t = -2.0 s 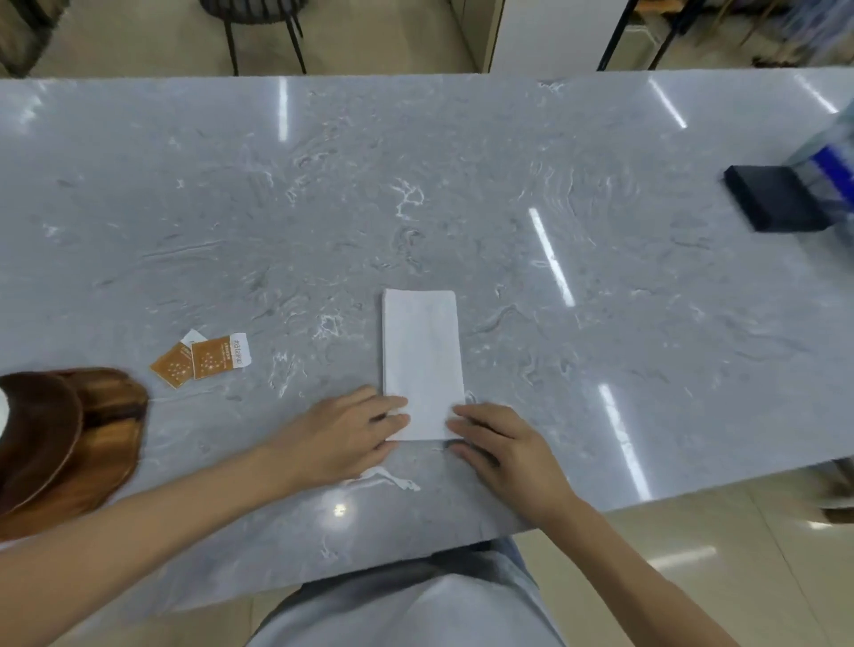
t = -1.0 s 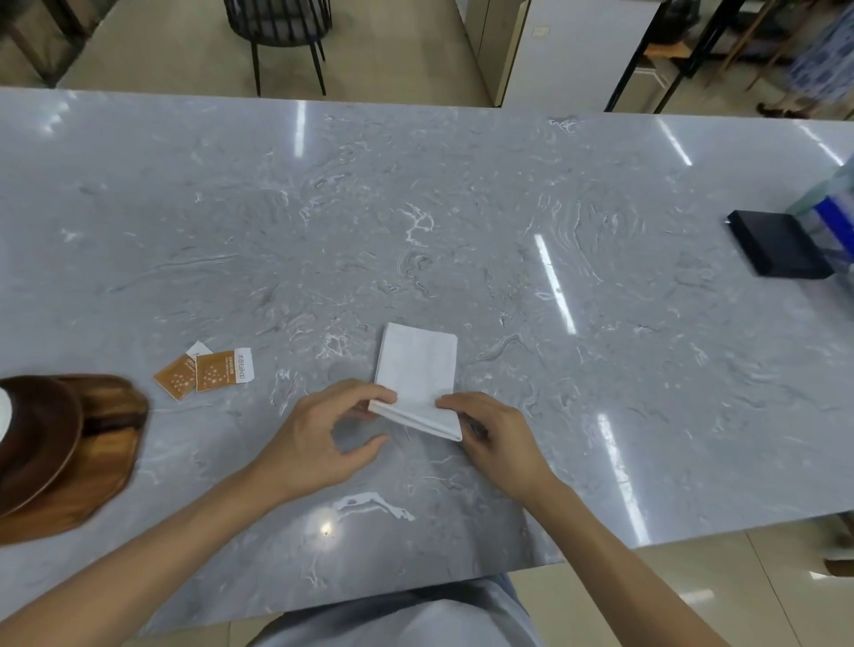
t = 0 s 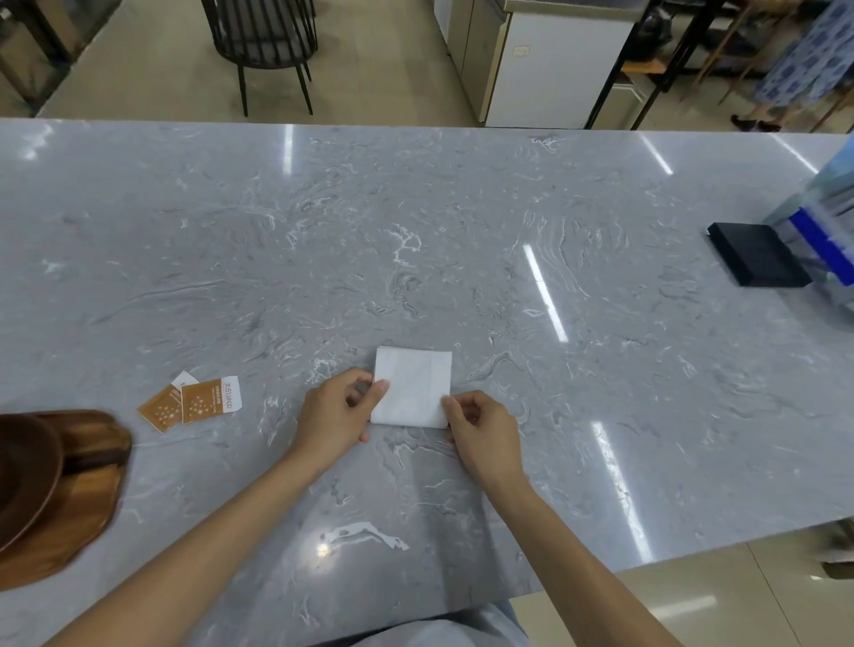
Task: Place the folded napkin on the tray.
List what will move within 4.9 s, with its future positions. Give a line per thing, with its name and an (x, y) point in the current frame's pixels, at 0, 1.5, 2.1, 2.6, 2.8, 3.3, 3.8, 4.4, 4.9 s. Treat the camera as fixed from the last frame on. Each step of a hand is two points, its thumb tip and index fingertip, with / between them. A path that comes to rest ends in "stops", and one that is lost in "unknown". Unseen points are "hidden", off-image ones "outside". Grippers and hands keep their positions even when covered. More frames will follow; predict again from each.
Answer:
white paper napkin: (411, 387) (404, 391) (411, 391) (412, 390) (412, 388) (406, 406) (404, 395) (403, 382) (407, 378)
left hand: (384, 381)/(379, 390) (393, 354)/(396, 352) (404, 388)/(407, 343) (380, 442)/(390, 396) (375, 441)/(392, 404) (384, 426)/(385, 419) (382, 425)/(390, 415) (377, 374)/(370, 375) (381, 368)/(385, 360)
right hand: (448, 398)/(448, 406) (425, 389)/(433, 350) (421, 391)/(432, 350) (434, 441)/(433, 403) (440, 427)/(435, 402) (434, 431)/(435, 405) (432, 415)/(430, 401) (440, 370)/(440, 373) (433, 362)/(441, 350)

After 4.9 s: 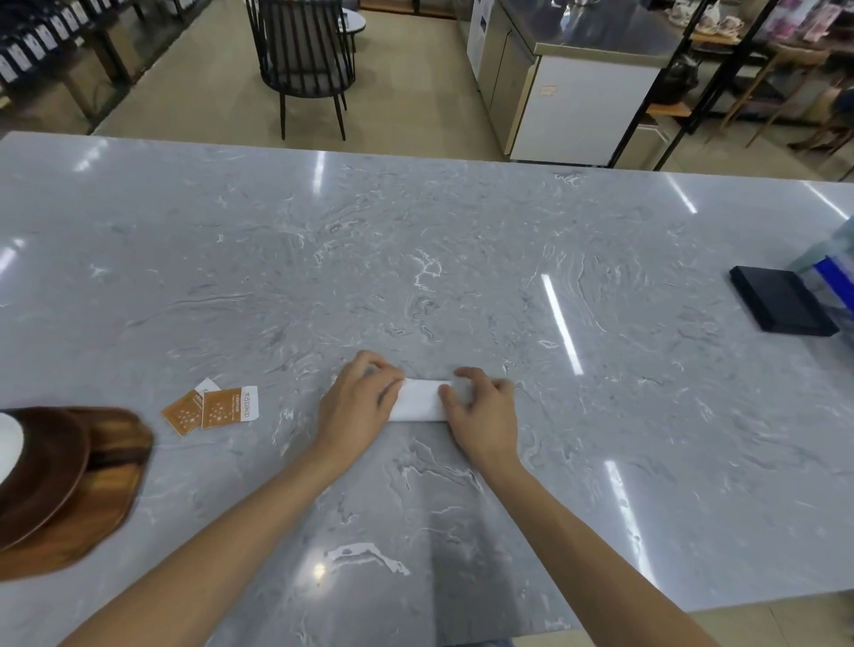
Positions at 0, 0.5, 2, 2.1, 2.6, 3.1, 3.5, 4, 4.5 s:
white paper napkin: (419, 400) (409, 401) (399, 417) (394, 423) (314, 511) outside outside outside outside
left hand: (395, 389)/(400, 381) (393, 399)/(391, 371) (369, 412)/(380, 405) (354, 415)/(368, 405) (268, 497)/(272, 461) outside outside outside outside
right hand: (446, 387)/(455, 375) (426, 406)/(433, 371) (427, 413)/(430, 401) (424, 423)/(429, 407) (348, 540)/(359, 509) outside outside outside outside

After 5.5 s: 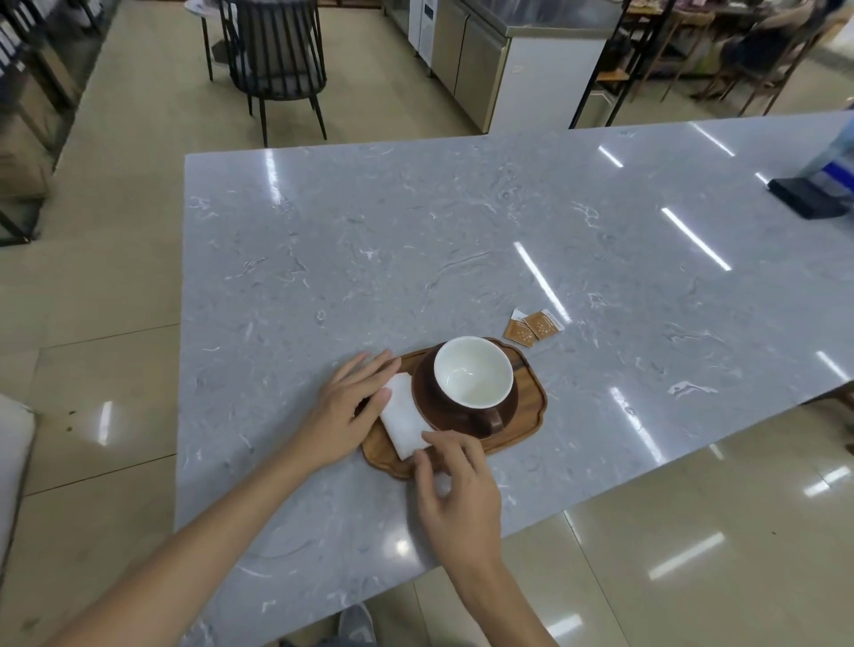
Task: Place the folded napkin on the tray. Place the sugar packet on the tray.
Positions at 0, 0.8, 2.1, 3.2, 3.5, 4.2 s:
orange and white sugar packet: (543, 324) (543, 324) (561, 297) (536, 301) (540, 307) (568, 315)
orange and white sugar packet: (519, 331) (519, 331) (519, 331) (535, 343) (543, 346) (607, 315)
left hand: (385, 391)/(397, 362) (492, 277)/(500, 276) (565, 287)/(562, 283) (539, 301)/(533, 285) (546, 303)/(532, 290) (580, 311)/(576, 299)
right hand: (422, 457)/(421, 439) (578, 323)/(574, 320) (575, 285)/(573, 271) (536, 334)/(535, 312) (544, 337)/(542, 321) (600, 304)/(601, 277)

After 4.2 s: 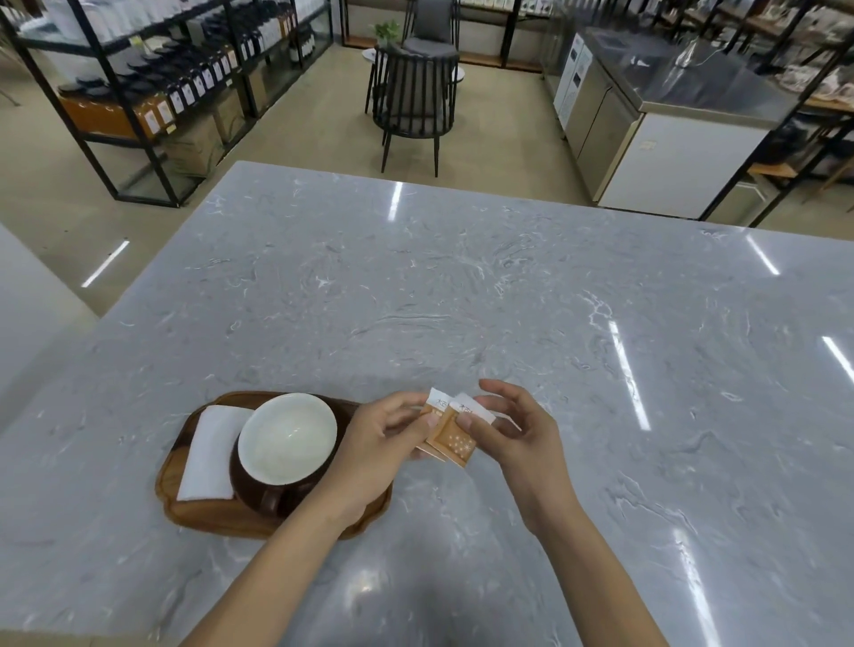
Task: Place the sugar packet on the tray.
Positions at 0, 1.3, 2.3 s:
orange and white sugar packet: (458, 432) (383, 464) (372, 468)
left hand: (433, 414)/(440, 398) (358, 512)/(355, 479) (357, 519)/(352, 492)
right hand: (462, 415)/(479, 383) (386, 441)/(392, 438) (393, 446)/(396, 444)

